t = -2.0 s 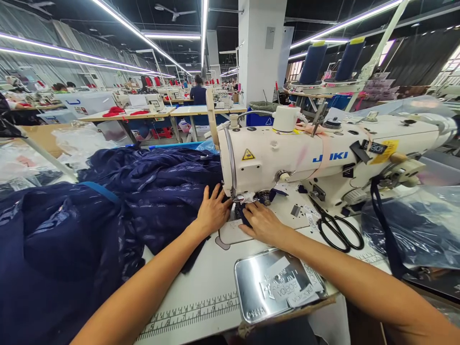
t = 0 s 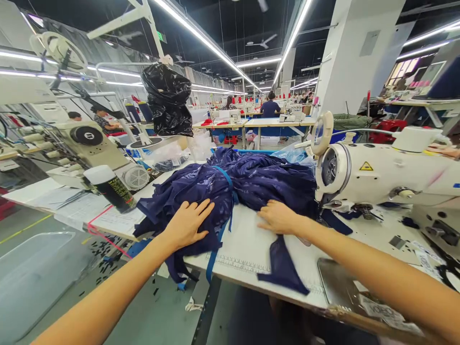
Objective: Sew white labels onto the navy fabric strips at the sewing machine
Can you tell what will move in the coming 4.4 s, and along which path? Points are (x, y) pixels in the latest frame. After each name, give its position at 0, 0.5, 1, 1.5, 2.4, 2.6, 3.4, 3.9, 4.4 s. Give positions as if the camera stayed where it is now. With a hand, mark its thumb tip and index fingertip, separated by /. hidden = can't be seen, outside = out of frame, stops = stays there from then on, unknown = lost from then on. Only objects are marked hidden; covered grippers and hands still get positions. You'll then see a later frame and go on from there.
navy fabric piece: (283, 266) (305, 282) (281, 248) (308, 258) (332, 250) (331, 249) (327, 247) (321, 248) (322, 209)
white label: hidden hidden hidden hidden (396, 281) (412, 286) (344, 230) (335, 232) hidden
left hand: (207, 230)/(215, 208) (263, 245)/(274, 236) (288, 237)/(289, 245) (301, 242)/(308, 235) (355, 244)/(338, 243) (362, 240)/(347, 242) (363, 235)/(350, 236) (351, 236)/(339, 234) (335, 217)/(330, 225)
right hand: (256, 230)/(262, 224) (293, 287)/(281, 274) (309, 225)/(300, 217) (289, 198)/(289, 193) (409, 304)/(418, 315) (408, 284)/(408, 284) (348, 226)/(350, 228) (343, 229)/(346, 228) (366, 199)/(362, 199)

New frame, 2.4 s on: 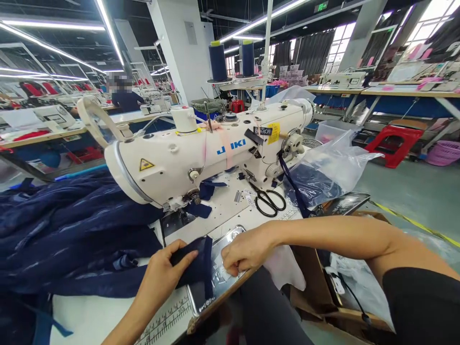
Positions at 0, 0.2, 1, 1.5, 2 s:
navy fabric piece: (194, 264) (192, 265) (183, 271) (176, 280) (181, 220)
white label: (231, 257) (235, 258) (179, 250) (172, 259) hidden
left hand: (197, 251)/(191, 258) (199, 244)/(196, 249) (188, 248)/(189, 249) (183, 255)/(183, 253) (182, 230)/(187, 236)
right hand: (242, 269)/(243, 279) (235, 257)/(232, 260) (183, 240)/(188, 239) (180, 247)/(181, 245) (210, 187)/(210, 188)

